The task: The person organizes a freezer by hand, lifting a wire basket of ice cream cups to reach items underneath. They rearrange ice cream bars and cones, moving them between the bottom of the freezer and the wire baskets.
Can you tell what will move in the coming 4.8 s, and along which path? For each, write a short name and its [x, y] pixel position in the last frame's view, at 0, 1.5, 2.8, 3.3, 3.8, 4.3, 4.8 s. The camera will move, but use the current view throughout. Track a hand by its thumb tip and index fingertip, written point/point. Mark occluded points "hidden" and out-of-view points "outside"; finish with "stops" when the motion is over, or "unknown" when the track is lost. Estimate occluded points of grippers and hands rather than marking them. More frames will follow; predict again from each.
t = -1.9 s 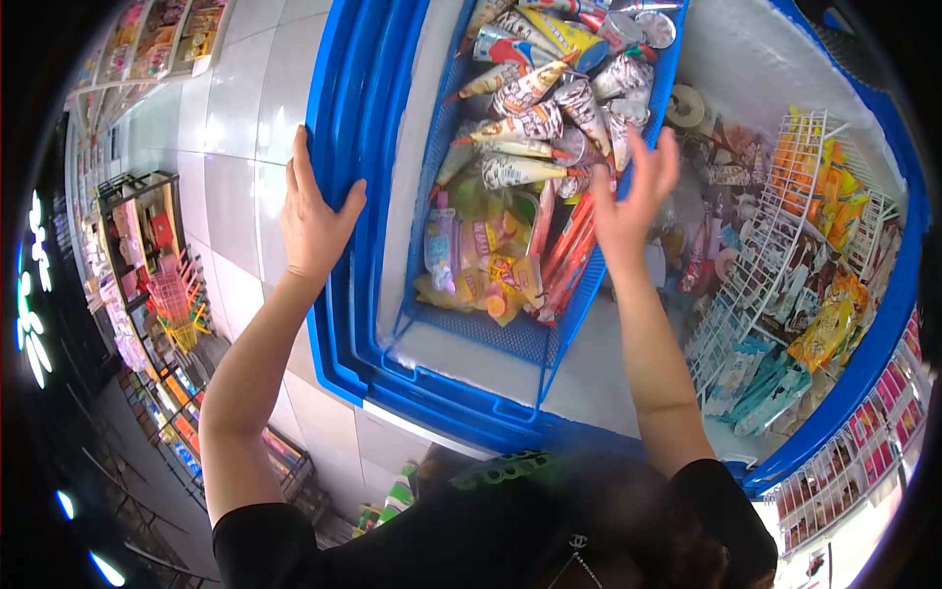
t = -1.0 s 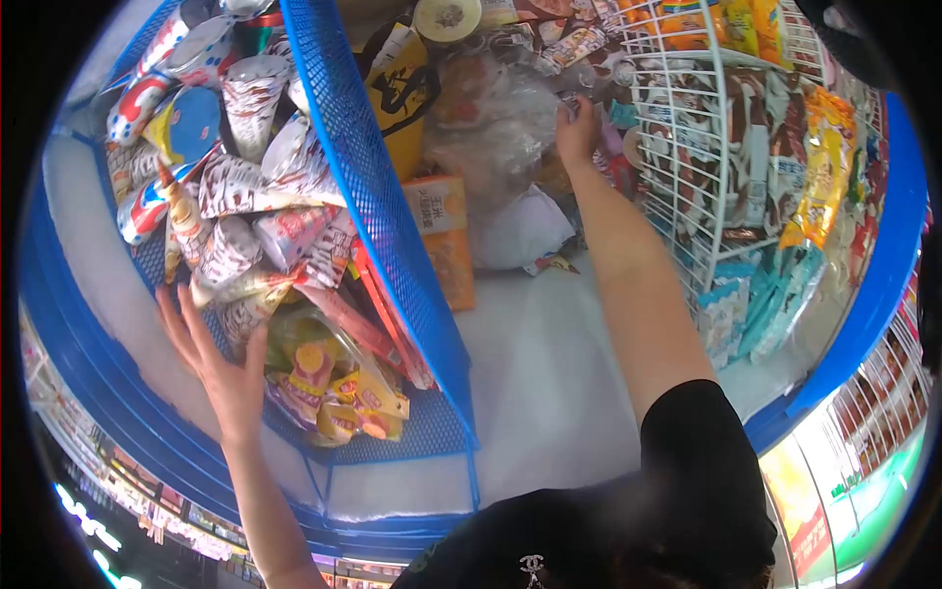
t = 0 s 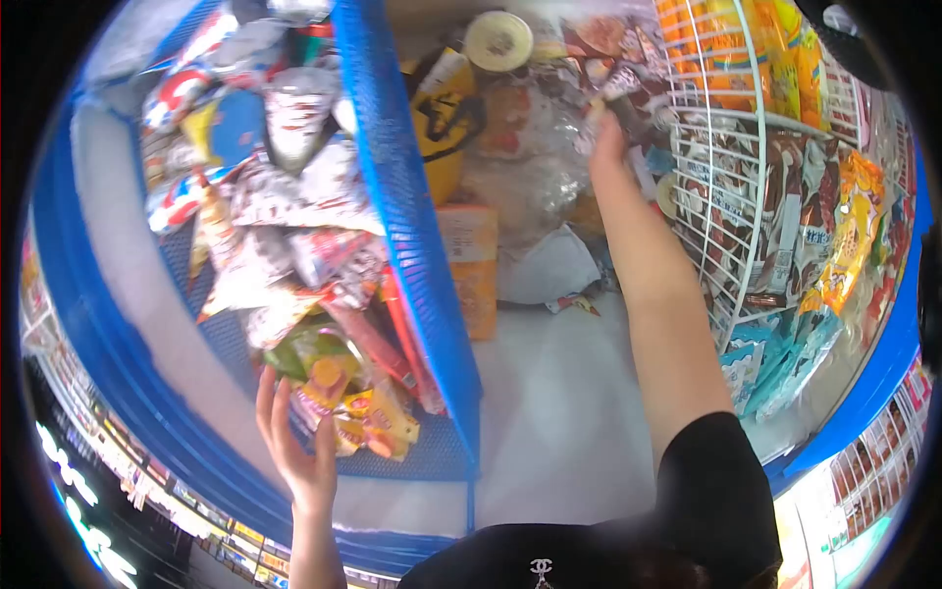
brown-and-white wrapped ice cream cone: [617, 87] [191, 165] [267, 253] stops
ice cream cone with cream-colored tip: [574, 305] [574, 305] [574, 305] [574, 305] [566, 288] [585, 276] [615, 273]
white plastic bag of food: [549, 267] [549, 267] [549, 270] [533, 252] [547, 264] stops
left hand: [325, 415]/[282, 378] [207, 230]/[151, 200] [491, 508]/[465, 469] [507, 508]/[502, 489] [516, 498]/[518, 484] [524, 504]/[532, 481] [526, 515]/[537, 492]
right hand: [599, 108]/[598, 110] [686, 486]/[688, 473] [510, 293]/[530, 278] [476, 270]/[485, 261] [560, 291]/[577, 270] [560, 288]/[564, 279] [602, 283]/[631, 263]

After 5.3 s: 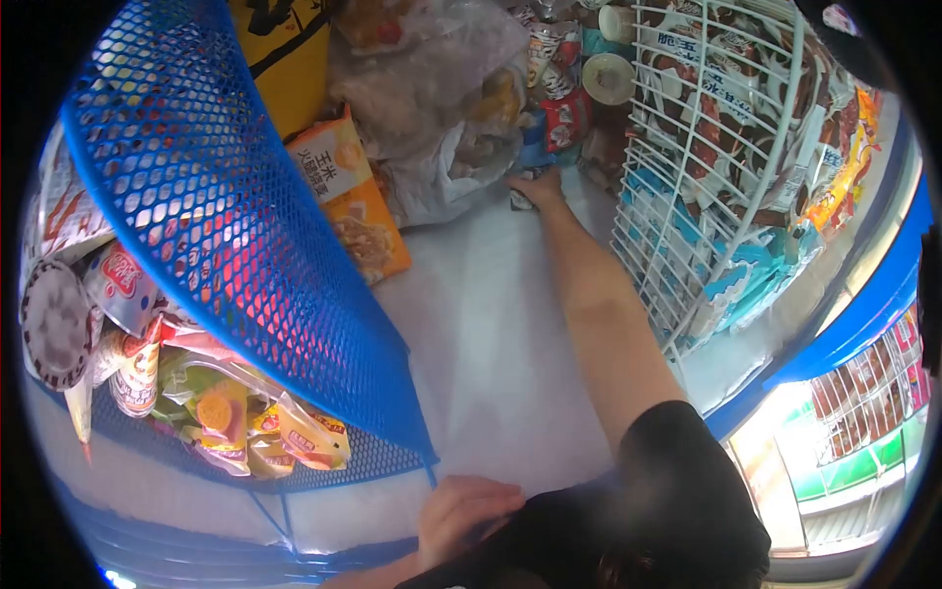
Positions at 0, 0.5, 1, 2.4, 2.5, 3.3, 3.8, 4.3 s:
teal wrapped ice cream bar: hidden hidden hidden [558, 168] [557, 186] [700, 333] [708, 351] [777, 294]
small dark-and-white ice cream packet: [524, 193] [566, 175] hidden hidden hidden hidden hidden hidden
left hand: [515, 517]/[516, 500] [515, 516]/[522, 501] [514, 518]/[521, 499] [514, 520]/[526, 498] [513, 524]/[526, 502] [728, 422]/[728, 382] [776, 380]/[768, 343] [711, 348]/[758, 331]
right hand: [507, 180]/[554, 162] [555, 169]/[572, 168] [550, 155]/[568, 152] [545, 169]/[550, 178] [533, 186]/[528, 195] [701, 422]/[717, 362] [731, 418]/[730, 379] [782, 343]/[815, 316]

